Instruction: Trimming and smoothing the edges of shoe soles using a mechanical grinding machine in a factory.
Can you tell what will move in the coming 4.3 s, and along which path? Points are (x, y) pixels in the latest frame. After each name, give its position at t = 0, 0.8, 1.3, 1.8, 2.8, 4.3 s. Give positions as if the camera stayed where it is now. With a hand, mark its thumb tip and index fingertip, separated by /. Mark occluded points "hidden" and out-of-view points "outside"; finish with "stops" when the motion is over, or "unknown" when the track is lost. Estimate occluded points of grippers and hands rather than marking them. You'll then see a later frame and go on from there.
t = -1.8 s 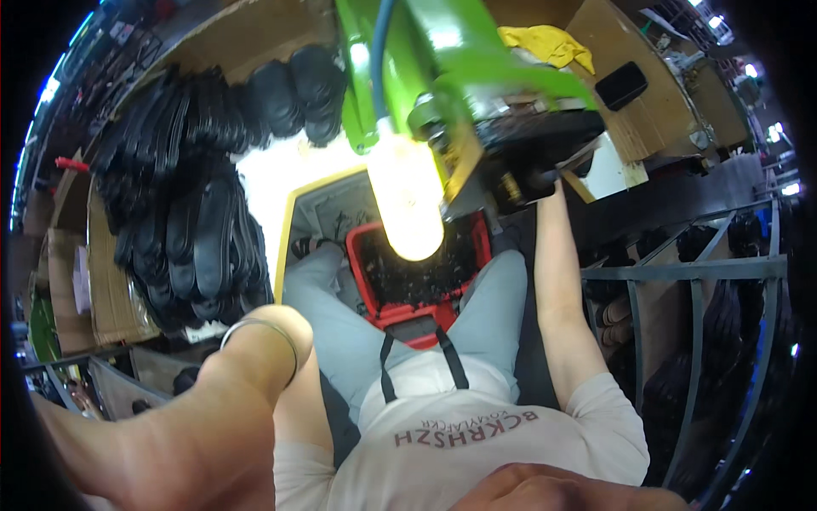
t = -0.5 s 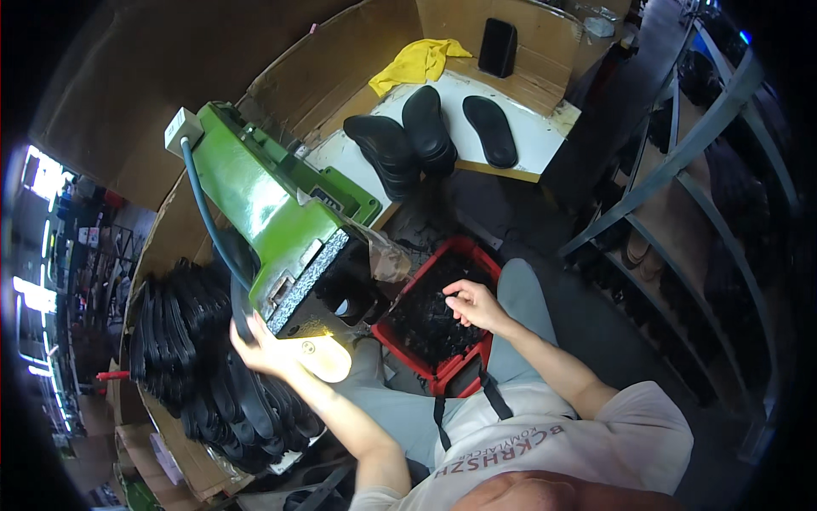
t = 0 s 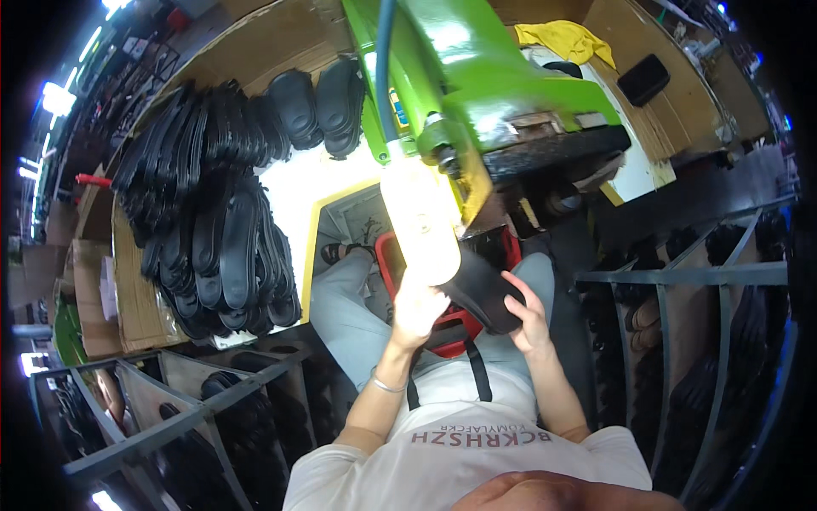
black rubber shoe sole: (480, 289) (500, 295) (477, 292) (442, 301) (439, 299) (520, 231)
left hand: (443, 300)/(436, 257) (473, 263)/(473, 256) (436, 278)/(431, 260) (404, 285)/(399, 272) (400, 285)/(396, 273) (527, 155)/(544, 180)
right hand: (507, 300)/(505, 276) (521, 331)/(522, 308) (574, 144)/(568, 139) (570, 131)/(564, 132) (572, 138)/(568, 142) (567, 154)/(569, 150)

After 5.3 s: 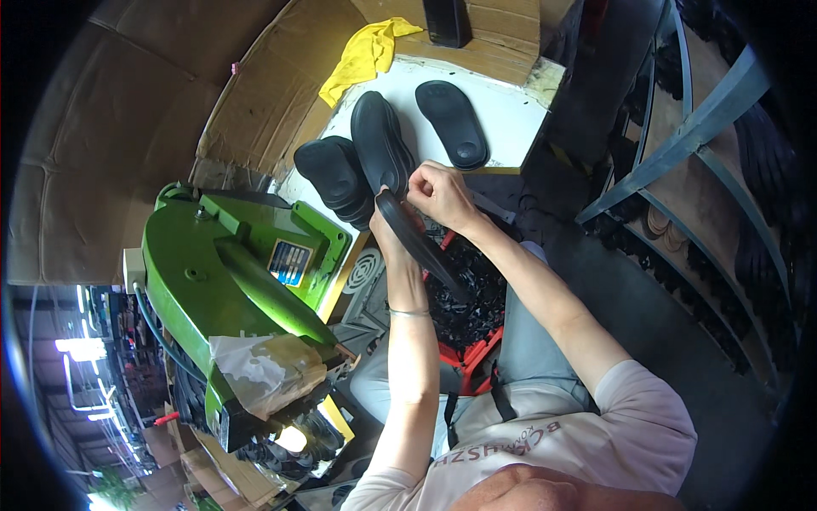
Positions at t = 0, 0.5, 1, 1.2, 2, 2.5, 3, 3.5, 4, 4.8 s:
black rubber shoe sole: (420, 245) (421, 236) (439, 313) (455, 349) (442, 362) (414, 347) (412, 349) (383, 395) (420, 381) (403, 367)
left hand: (381, 190)/(404, 206) (368, 188)/(396, 193) (368, 302)/(398, 287) (414, 351)/(416, 346) (390, 366)/(385, 369) (388, 374)/(382, 364) (394, 371)/(381, 364) (372, 408)/(361, 399) (406, 360)/(400, 346) (386, 389)/(361, 375)
right hand: (413, 188)/(417, 186) (450, 206)/(455, 211) (466, 346)/(457, 314) (475, 361)/(475, 347) (496, 370)/(487, 339) (440, 283)/(436, 258) (430, 268)/(429, 237) (394, 344)/(385, 321) (404, 358)/(402, 326) (434, 307)/(427, 284)

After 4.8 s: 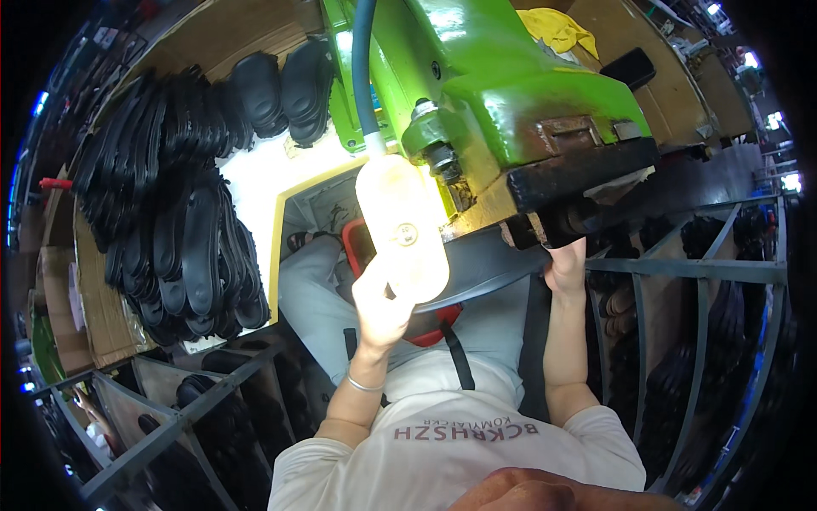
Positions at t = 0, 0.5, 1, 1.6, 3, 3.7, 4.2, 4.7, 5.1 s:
black rubber shoe sole: (467, 267) (431, 305) (593, 144) (580, 113) hidden hidden hidden hidden hidden
black rubber shoe sole: (306, 88) (306, 88) (306, 88) (296, 103) (489, 295) (471, 267) (418, 300) (438, 280) (445, 292)
left hand: (427, 281)/(409, 247) (397, 324)/(379, 319) (338, 212)/(324, 186) (298, 144)/(278, 144) (449, 264)/(446, 259) (408, 275)/(400, 257) (382, 328)/(377, 306) (392, 308)/(380, 288) (442, 281)/(440, 257)
right hand: (542, 231)/(542, 210) (453, 254)/(468, 201) (639, 192)/(649, 185) (584, 143)/(586, 146) (501, 345)/(507, 305) (523, 252)/(530, 219) (470, 257)/(472, 220) (495, 245)/(499, 211) (460, 251)/(471, 213)

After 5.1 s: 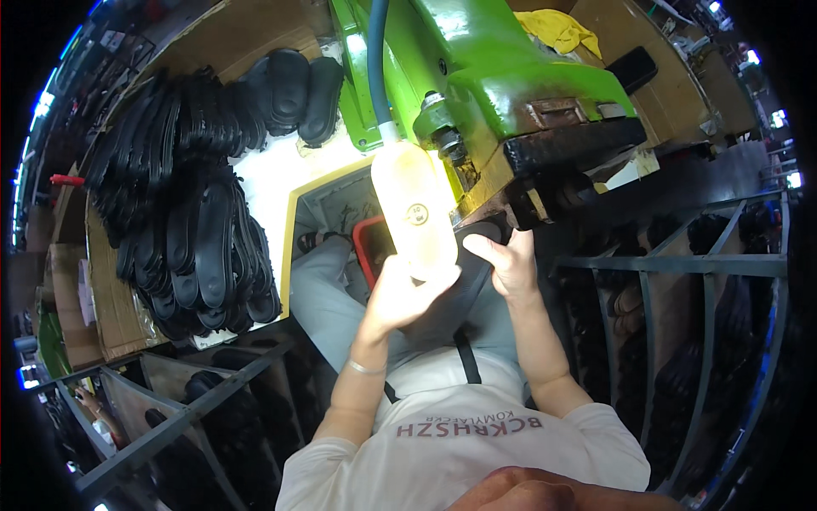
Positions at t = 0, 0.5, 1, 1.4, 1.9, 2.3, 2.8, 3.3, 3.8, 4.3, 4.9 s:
black rubber shoe sole: (453, 284) (501, 275) (467, 267) (460, 275) (491, 271) (522, 255) (474, 241) (399, 277) (426, 272) (488, 270) (495, 262)
left hand: (450, 274)/(448, 251) (447, 267)/(439, 250) (446, 260)/(438, 249) (462, 251)/(460, 243) (459, 277)/(454, 253) (464, 242)/(460, 238) (431, 256)/(425, 240) (364, 306)/(348, 304) (400, 296)/(382, 286) (482, 254)/(475, 247) (447, 260)/(443, 250)
right hand: (467, 243)/(477, 206) (532, 325)/(534, 300) (499, 297)/(495, 281) (443, 334)/(433, 330) (529, 318)/(526, 301) (583, 264)/(583, 250) (558, 187)/(551, 166) (459, 244)/(465, 218) (510, 243)/(517, 218) (501, 312)/(490, 300) (553, 269)/(550, 255)

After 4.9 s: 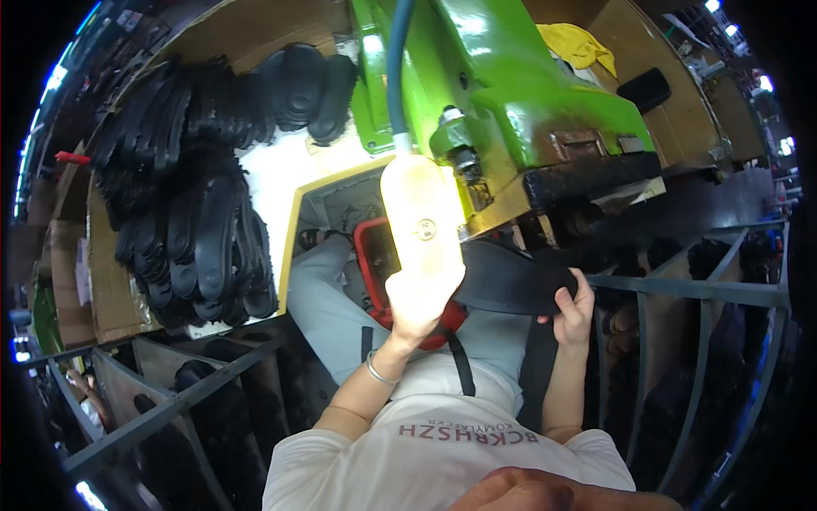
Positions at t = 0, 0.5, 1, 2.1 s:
black rubber shoe sole: (508, 281) (646, 199) (651, 177) (629, 173)
black rubber shoe sole: (333, 98) (312, 147) (286, 223) (484, 297)
left hand: (455, 270)/(452, 259) (307, 115)/(311, 118) (254, 242)/(237, 215) (471, 258)/(459, 267)
right hand: (558, 287)/(556, 273) (625, 234)/(621, 227) (630, 189)/(640, 194) (469, 352)/(467, 334)

